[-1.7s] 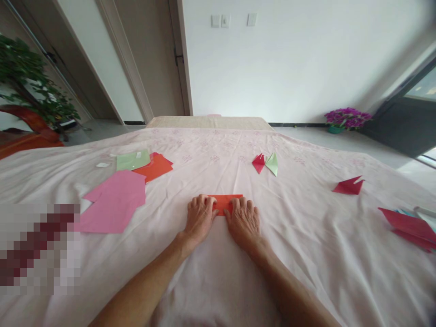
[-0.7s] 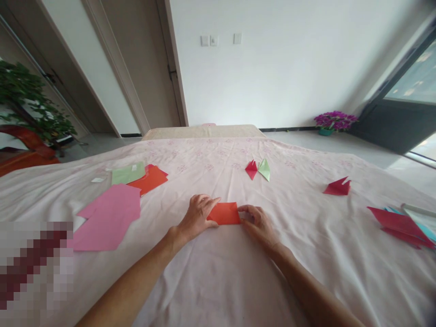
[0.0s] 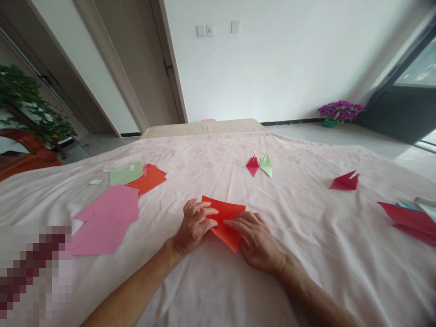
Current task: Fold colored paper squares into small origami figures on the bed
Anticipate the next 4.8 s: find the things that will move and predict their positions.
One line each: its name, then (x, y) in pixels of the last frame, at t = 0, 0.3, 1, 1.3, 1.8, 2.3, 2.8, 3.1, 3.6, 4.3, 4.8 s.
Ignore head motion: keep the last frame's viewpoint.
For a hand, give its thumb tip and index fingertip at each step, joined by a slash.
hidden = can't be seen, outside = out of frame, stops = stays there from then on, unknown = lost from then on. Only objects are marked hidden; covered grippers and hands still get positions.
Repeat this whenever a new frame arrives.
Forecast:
orange paper square: (223, 221) (223, 217) (217, 219) (215, 210) (216, 209) (215, 208) (215, 208) (214, 208) (219, 208) stops
left hand: (212, 221)/(217, 225) (208, 216)/(211, 222) (198, 219)/(206, 222) (200, 220)/(203, 221) (200, 216)/(195, 220) (201, 211)/(194, 218) (200, 210)/(195, 216) (199, 211)/(195, 215) (204, 214)/(217, 212) (211, 209)/(210, 200) (208, 213)/(206, 197)
right hand: (246, 242)/(225, 221) (248, 217)/(234, 215) (233, 220)/(224, 220) (232, 217)/(227, 218) (232, 207)/(235, 209) (233, 206)/(232, 199) (231, 206)/(229, 204) (231, 206)/(228, 204) (229, 209)/(225, 207) (223, 210)/(225, 200) (223, 209)/(231, 194)

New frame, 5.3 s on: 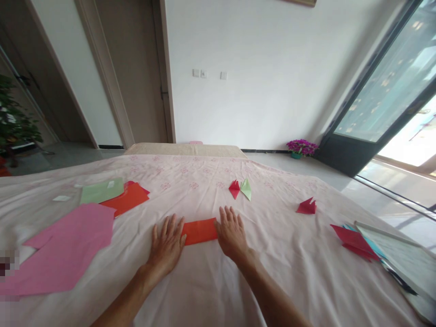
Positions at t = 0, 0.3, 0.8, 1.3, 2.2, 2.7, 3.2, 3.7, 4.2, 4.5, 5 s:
orange paper square: (200, 231) (190, 233) (199, 231) (195, 235) (194, 235) (198, 245) (202, 231) (203, 229) (203, 229) (202, 229) (198, 239)
left hand: (184, 236)/(183, 220) (184, 235)/(184, 219) (169, 231)/(170, 220) (188, 244)/(183, 223) (186, 245)/(190, 245) (180, 238)/(184, 248) (177, 232)/(184, 232) (184, 233)/(173, 212) (186, 234)/(187, 228) (185, 234)/(184, 233) (175, 229)/(178, 235)
right hand: (215, 223)/(220, 209) (194, 233)/(202, 217) (225, 222)/(224, 214) (216, 235)/(214, 224) (220, 237)/(212, 225) (214, 230)/(212, 218) (219, 223)/(217, 216) (221, 221)/(218, 216) (221, 221)/(221, 216) (221, 224)/(219, 218) (223, 234)/(210, 235)

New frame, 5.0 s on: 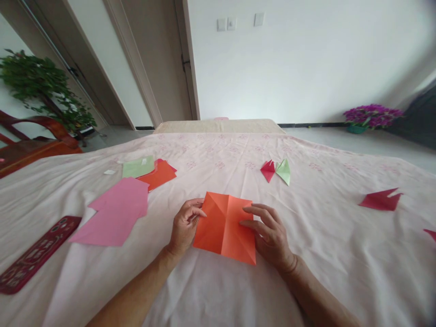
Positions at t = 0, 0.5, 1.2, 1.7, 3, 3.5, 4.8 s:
orange paper square: (225, 225) (222, 224) (240, 207) (229, 213) (234, 209) (231, 215) (250, 222)
left hand: (201, 212)/(204, 218) (201, 208)/(206, 209) (203, 212)/(212, 199) (206, 208)/(203, 196) (200, 225)/(215, 217) (210, 236)/(213, 220) (231, 227)/(231, 214)
right hand: (256, 223)/(240, 223) (238, 233)/(225, 227) (251, 213)/(248, 208) (260, 213)/(264, 194) (234, 230)/(227, 227) (232, 200)/(230, 184) (257, 203)/(252, 202)

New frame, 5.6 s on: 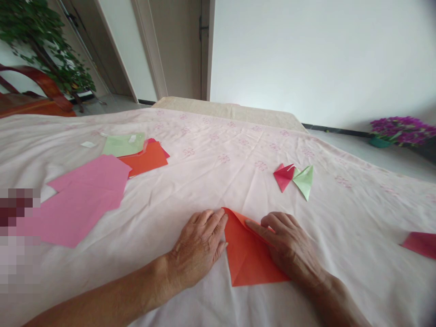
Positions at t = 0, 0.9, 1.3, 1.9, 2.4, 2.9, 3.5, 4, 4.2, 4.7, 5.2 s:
left hand: (226, 242)/(229, 216) (222, 233)/(225, 211) (220, 226)/(226, 212) (217, 223)/(225, 212) (227, 233)/(225, 210) (227, 236)/(224, 211) (224, 233)/(225, 210) (224, 231)/(224, 210) (222, 231)/(224, 211) (224, 228)/(228, 208) (225, 227)/(229, 210)
right hand: (268, 230)/(246, 222) (267, 232)/(243, 221) (268, 235)/(240, 218) (259, 233)/(243, 226) (268, 232)/(254, 203) (246, 218)/(240, 212) (241, 223)/(232, 213) (241, 222)/(233, 217) (241, 221)/(232, 216) (251, 220)/(238, 208) (274, 227)/(266, 209)

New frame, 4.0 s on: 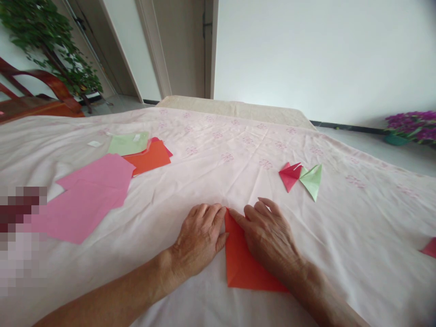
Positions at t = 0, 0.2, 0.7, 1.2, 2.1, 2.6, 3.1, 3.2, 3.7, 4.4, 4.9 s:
orange paper square: (247, 257) (247, 257) (251, 256) (258, 254) (259, 255) (258, 255) (258, 255) (257, 255) (258, 255) (255, 255) (251, 258)
left hand: (226, 231)/(227, 210) (224, 231)/(226, 211) (227, 229)/(231, 208) (228, 227)/(231, 210) (230, 232)/(231, 210) (229, 232)/(233, 210) (227, 231)/(232, 211) (226, 231)/(231, 211) (230, 219)/(228, 217) (222, 219)/(227, 216) (224, 218)/(227, 215)
right hand: (244, 223)/(235, 217) (244, 222)/(235, 216) (255, 221)/(241, 208) (278, 228)/(270, 209) (286, 237)/(259, 226) (275, 236)/(261, 233) (283, 239)/(261, 234) (284, 241)/(261, 234) (277, 246)/(262, 240) (278, 250)/(267, 250) (265, 240)/(247, 226)

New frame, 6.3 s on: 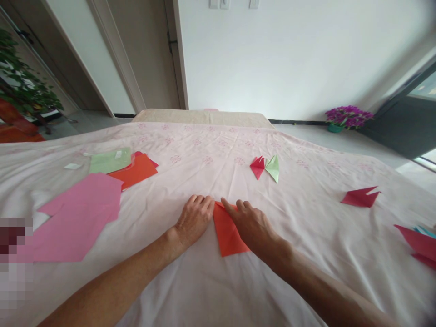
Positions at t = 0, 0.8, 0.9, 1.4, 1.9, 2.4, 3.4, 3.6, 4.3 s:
orange paper square: (231, 232) (230, 232) (231, 231) (243, 229) (238, 228) (243, 217) (243, 209) (243, 208) (247, 213)
left hand: (210, 208)/(213, 206) (222, 217)/(224, 204) (220, 218)/(223, 204) (217, 220)/(222, 205) (213, 216)/(222, 204) (213, 215)/(222, 205) (210, 204)/(219, 203) (211, 203)/(218, 204) (214, 205)/(218, 206)
right hand: (241, 215)/(225, 202) (238, 216)/(227, 207) (243, 217)/(231, 207) (286, 221)/(269, 210) (241, 250)/(231, 222) (260, 226)/(241, 215) (253, 210)/(257, 219) (254, 209)/(257, 218) (246, 229)/(239, 217)

